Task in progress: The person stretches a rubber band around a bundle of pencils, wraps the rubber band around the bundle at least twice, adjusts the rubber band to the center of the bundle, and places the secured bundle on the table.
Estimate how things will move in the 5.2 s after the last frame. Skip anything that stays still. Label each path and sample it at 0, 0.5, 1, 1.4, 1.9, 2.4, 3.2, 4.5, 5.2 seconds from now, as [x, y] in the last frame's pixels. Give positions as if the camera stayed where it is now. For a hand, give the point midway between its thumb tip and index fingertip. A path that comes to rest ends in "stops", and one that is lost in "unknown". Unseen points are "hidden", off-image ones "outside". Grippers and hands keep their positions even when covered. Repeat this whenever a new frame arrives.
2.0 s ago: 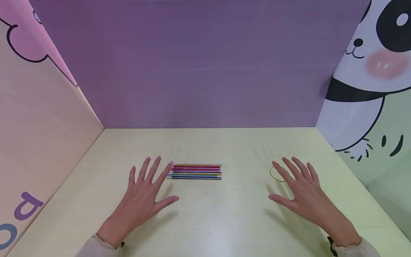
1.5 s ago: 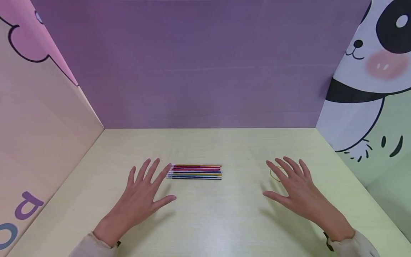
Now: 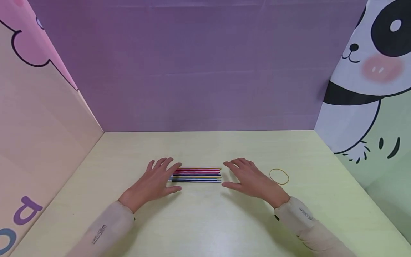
left hand: [176, 175] [179, 174] [179, 174] [174, 164] [171, 156] [168, 156] [165, 159] [181, 174] [178, 176]
right hand: [218, 173] [211, 174] [205, 174] [201, 164] [211, 155] [213, 154] [211, 158] [197, 175] [199, 176]

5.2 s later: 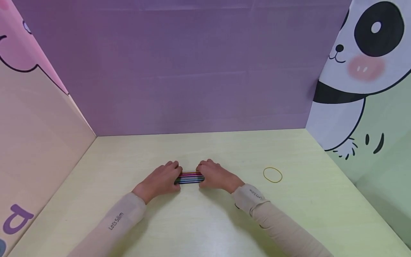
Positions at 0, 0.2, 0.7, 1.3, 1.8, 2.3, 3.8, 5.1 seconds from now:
bundle of colored pencils: [189, 177] [190, 177] [190, 177] [191, 177] [198, 183] [206, 192] [218, 189] [215, 197]
left hand: [173, 178] [173, 177] [175, 176] [178, 176] [188, 185] [202, 206] [225, 203] [223, 206]
right hand: [194, 178] [195, 177] [194, 176] [194, 176] [200, 187] [211, 192] [221, 144] [214, 177]

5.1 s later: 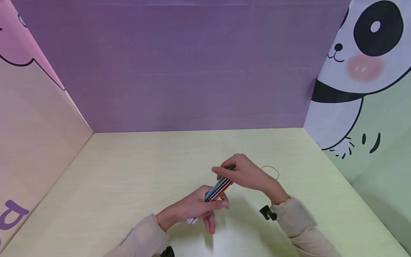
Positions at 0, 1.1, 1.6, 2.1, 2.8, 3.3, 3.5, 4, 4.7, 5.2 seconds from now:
bundle of colored pencils: [213, 195] [206, 200] [204, 201] [201, 198] [202, 194] [201, 195] [200, 194] [197, 188] stops
left hand: [220, 204] [220, 200] [221, 197] [221, 189] [215, 187] [215, 184] [214, 186] [203, 188] [207, 188] [205, 191]
right hand: [211, 175] [200, 169] [198, 167] [196, 171] [195, 158] [194, 165] [192, 167] [200, 172] [206, 169] [201, 154]

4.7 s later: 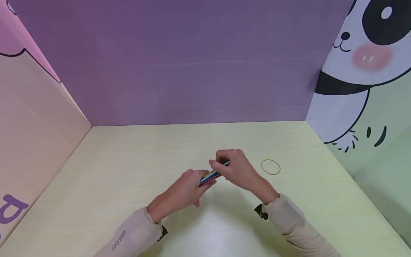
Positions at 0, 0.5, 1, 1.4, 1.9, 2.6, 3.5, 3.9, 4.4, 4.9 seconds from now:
bundle of colored pencils: [202, 181] [199, 183] [196, 179] [193, 174] [195, 175] [193, 178] [196, 171] [193, 174] [192, 174] [190, 172]
left hand: [207, 183] [205, 186] [198, 182] [190, 173] [195, 170] [195, 173] [205, 177] [209, 171] [208, 169] [206, 167]
right hand: [207, 164] [201, 149] [209, 168] [209, 166] [209, 156] [197, 157] [217, 135] [230, 133] [250, 152] [260, 162]

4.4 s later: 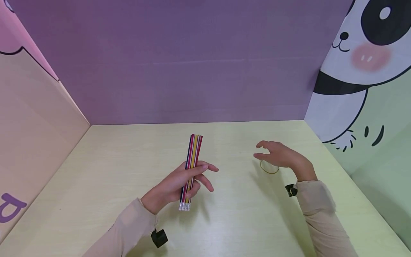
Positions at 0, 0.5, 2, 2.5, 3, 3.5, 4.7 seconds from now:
bundle of colored pencils: [191, 173] [189, 171] [196, 177] [196, 178] [198, 180] [202, 185] [208, 191]
yellow rubber band: [270, 166] [269, 166] [258, 155] [253, 149] [250, 148] [237, 152] [213, 181]
left hand: [206, 168] [205, 166] [210, 173] [211, 176] [213, 178] [217, 184] [223, 196]
right hand: [249, 151] [259, 161] [249, 143] [246, 138] [236, 146] [224, 154] [205, 182]

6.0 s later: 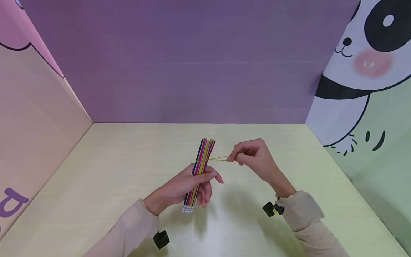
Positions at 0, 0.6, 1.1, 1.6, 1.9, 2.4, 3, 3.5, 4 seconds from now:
bundle of colored pencils: [198, 176] [201, 176] [203, 182] [201, 183] [198, 183] [195, 183] [189, 175] [182, 172] [183, 166]
yellow rubber band: [216, 158] [219, 168] [221, 178] [218, 178] [216, 178] [213, 174] [203, 170] [201, 170] [200, 167]
left hand: [213, 177] [213, 180] [205, 187] [200, 185] [197, 182] [192, 181] [185, 176] [179, 172] [180, 167]
right hand: [228, 157] [219, 164] [219, 179] [215, 178] [215, 176] [214, 177] [206, 173] [198, 188] [192, 189]

